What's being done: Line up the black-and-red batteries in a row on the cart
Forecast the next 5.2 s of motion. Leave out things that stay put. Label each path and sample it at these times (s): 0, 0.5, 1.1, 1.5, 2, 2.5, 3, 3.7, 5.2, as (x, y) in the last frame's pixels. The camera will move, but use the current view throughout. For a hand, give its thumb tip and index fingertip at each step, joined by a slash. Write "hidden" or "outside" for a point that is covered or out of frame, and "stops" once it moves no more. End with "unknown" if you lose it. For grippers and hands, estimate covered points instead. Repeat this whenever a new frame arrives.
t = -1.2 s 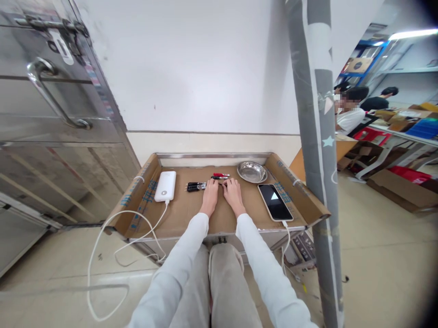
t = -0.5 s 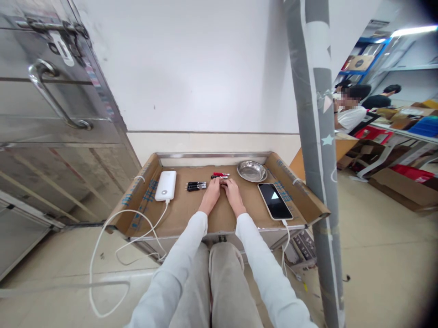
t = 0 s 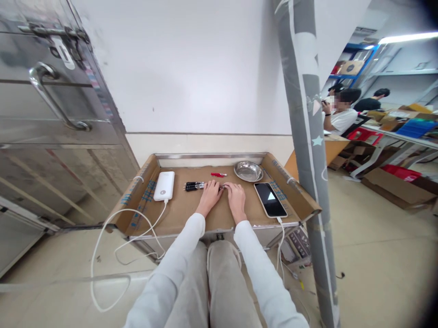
black pen-shaped battery: (219, 187) (214, 187) (195, 189) stops
red pen-shaped battery: (218, 174) (218, 174) (218, 174) (218, 174) (218, 174) (218, 174) (218, 174) (221, 186) (195, 196)
red pen-shaped battery: hidden hidden hidden (220, 177) (220, 182) (218, 183) (222, 185) (221, 189) (194, 199)
left hand: (222, 189)/(220, 188) (215, 189)/(215, 188) (199, 192)/(200, 189) (203, 191)/(203, 186) (211, 185)/(211, 185) (212, 185)/(213, 184) (214, 184)/(216, 180) (219, 190)/(218, 189) (207, 199)/(209, 198)
right hand: (228, 186)/(225, 185) (224, 190)/(219, 183) (216, 184)/(214, 176) (218, 182)/(215, 177) (223, 182)/(220, 179) (222, 183)/(219, 184) (225, 183)/(223, 183) (226, 185)/(225, 184) (229, 207)/(227, 198)

